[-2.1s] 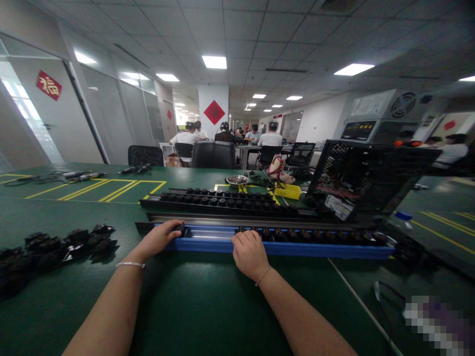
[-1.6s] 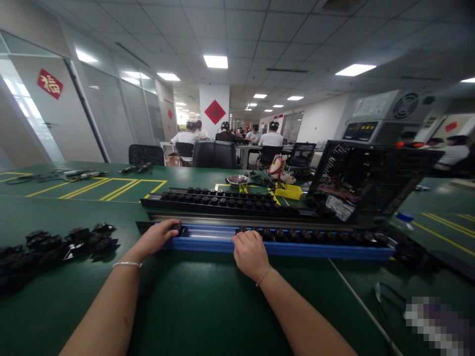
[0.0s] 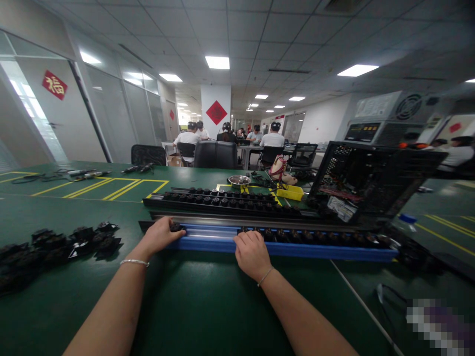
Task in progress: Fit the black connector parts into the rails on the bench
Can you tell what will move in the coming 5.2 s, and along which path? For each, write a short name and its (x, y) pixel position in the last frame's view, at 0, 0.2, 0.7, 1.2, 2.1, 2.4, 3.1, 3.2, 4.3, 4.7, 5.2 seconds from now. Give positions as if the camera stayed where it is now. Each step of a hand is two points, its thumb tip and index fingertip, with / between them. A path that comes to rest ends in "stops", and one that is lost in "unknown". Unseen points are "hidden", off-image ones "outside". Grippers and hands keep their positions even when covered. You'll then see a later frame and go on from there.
black connector block: (176, 227) (174, 226) (168, 224) (164, 224) (158, 225) (158, 225) (126, 231) (121, 232) (120, 242) stops
left hand: (183, 231)/(174, 223) (181, 230)/(173, 221) (174, 228)/(170, 222) (170, 227)/(166, 224) (163, 227)/(157, 223) (164, 226)/(158, 224) (135, 228)/(125, 229) (129, 231)/(115, 232) (227, 237)/(225, 223) (249, 237)/(243, 228) (247, 237)/(242, 227)
right hand: (237, 246)/(234, 244) (238, 246)/(234, 243) (238, 246)/(234, 243) (237, 245)/(234, 243) (237, 245)/(234, 243) (237, 246)/(234, 243) (238, 245)/(233, 243) (238, 245)/(233, 242) (260, 234)/(257, 226) stops

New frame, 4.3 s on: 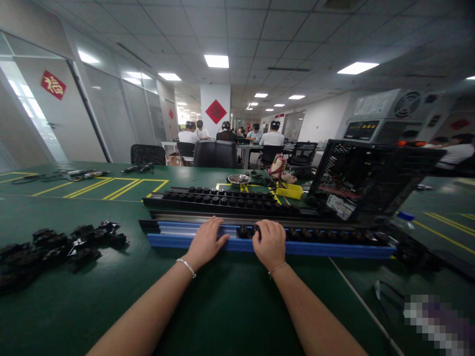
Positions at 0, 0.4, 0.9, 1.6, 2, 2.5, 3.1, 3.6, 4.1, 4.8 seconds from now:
black connector block: (243, 231) (246, 230) (245, 230) (243, 230) (240, 230) (237, 230) (234, 231) (232, 231) (230, 231) (227, 230)
left hand: (226, 235)/(224, 221) (248, 235)/(242, 227) (246, 235)/(241, 226) (244, 235)/(240, 225) (242, 235)/(238, 225) (239, 235)/(236, 225) (237, 235)/(234, 225) (235, 235)/(232, 225) (233, 235)/(230, 225) (228, 235)/(227, 225)

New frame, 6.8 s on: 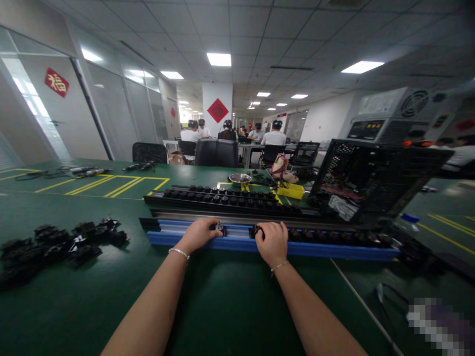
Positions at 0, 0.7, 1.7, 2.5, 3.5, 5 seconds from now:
black connector block: (220, 229) (216, 229) (211, 229) (208, 229) (204, 228) (193, 228)
left hand: (219, 233)/(220, 223) (216, 232)/(216, 223) (212, 232)/(213, 223) (209, 233)/(209, 225) (206, 231)/(207, 224) (194, 231)/(194, 224)

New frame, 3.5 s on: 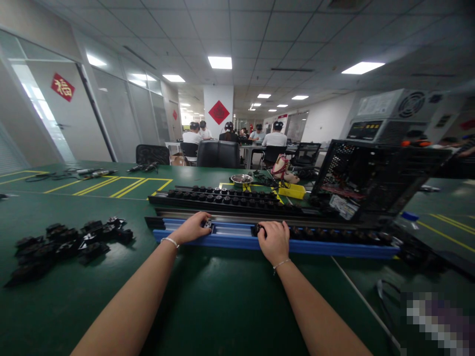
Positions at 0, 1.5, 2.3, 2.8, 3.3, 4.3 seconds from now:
black connector block: (208, 226) (197, 225) (187, 225) (181, 224) (176, 222) (165, 222)
left hand: (210, 229)/(210, 222) (198, 228)/(198, 222) (189, 228)/(189, 223) (184, 227)/(185, 221) (178, 227)/(179, 221) (169, 225)/(166, 223)

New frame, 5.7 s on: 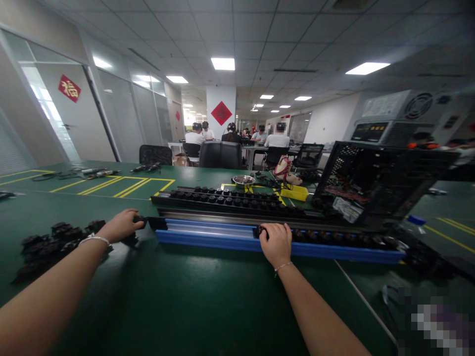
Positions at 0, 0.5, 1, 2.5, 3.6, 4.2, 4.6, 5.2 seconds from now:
black connector block: (140, 221) (119, 222) stops
black connector block: (258, 231) (258, 231) (258, 231) (247, 231) (244, 230) (241, 230) (238, 230) (231, 229)
left hand: (145, 222)/(140, 221) (123, 224)/(109, 226) (125, 222)/(116, 221) (249, 239)/(245, 229) (247, 234)/(243, 226) (243, 233)/(241, 227) (240, 233)/(237, 226) (232, 232)/(230, 225)
right hand: (264, 231)/(261, 227) (264, 231)/(260, 227) (260, 231)/(259, 228) (255, 231)/(252, 225) (255, 234)/(251, 228) (255, 234)/(251, 232) stops

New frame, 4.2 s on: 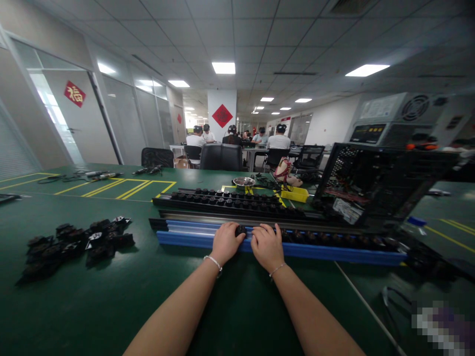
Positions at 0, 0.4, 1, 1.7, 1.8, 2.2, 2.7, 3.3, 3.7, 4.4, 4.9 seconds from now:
black connector block: (240, 231) (237, 231) (230, 231) (223, 231) (222, 230) (217, 230) (213, 230) (208, 230) (203, 229) (196, 228) (188, 228)
left hand: (243, 234)/(241, 228) (240, 234)/(237, 227) (232, 233)/(230, 226) (225, 232)/(223, 226) (224, 232)/(222, 227) (219, 231)/(217, 226) (214, 231)/(213, 225) (208, 230)/(208, 224) (204, 229)/(203, 223) (196, 229)/(197, 224) (188, 228)/(188, 223)

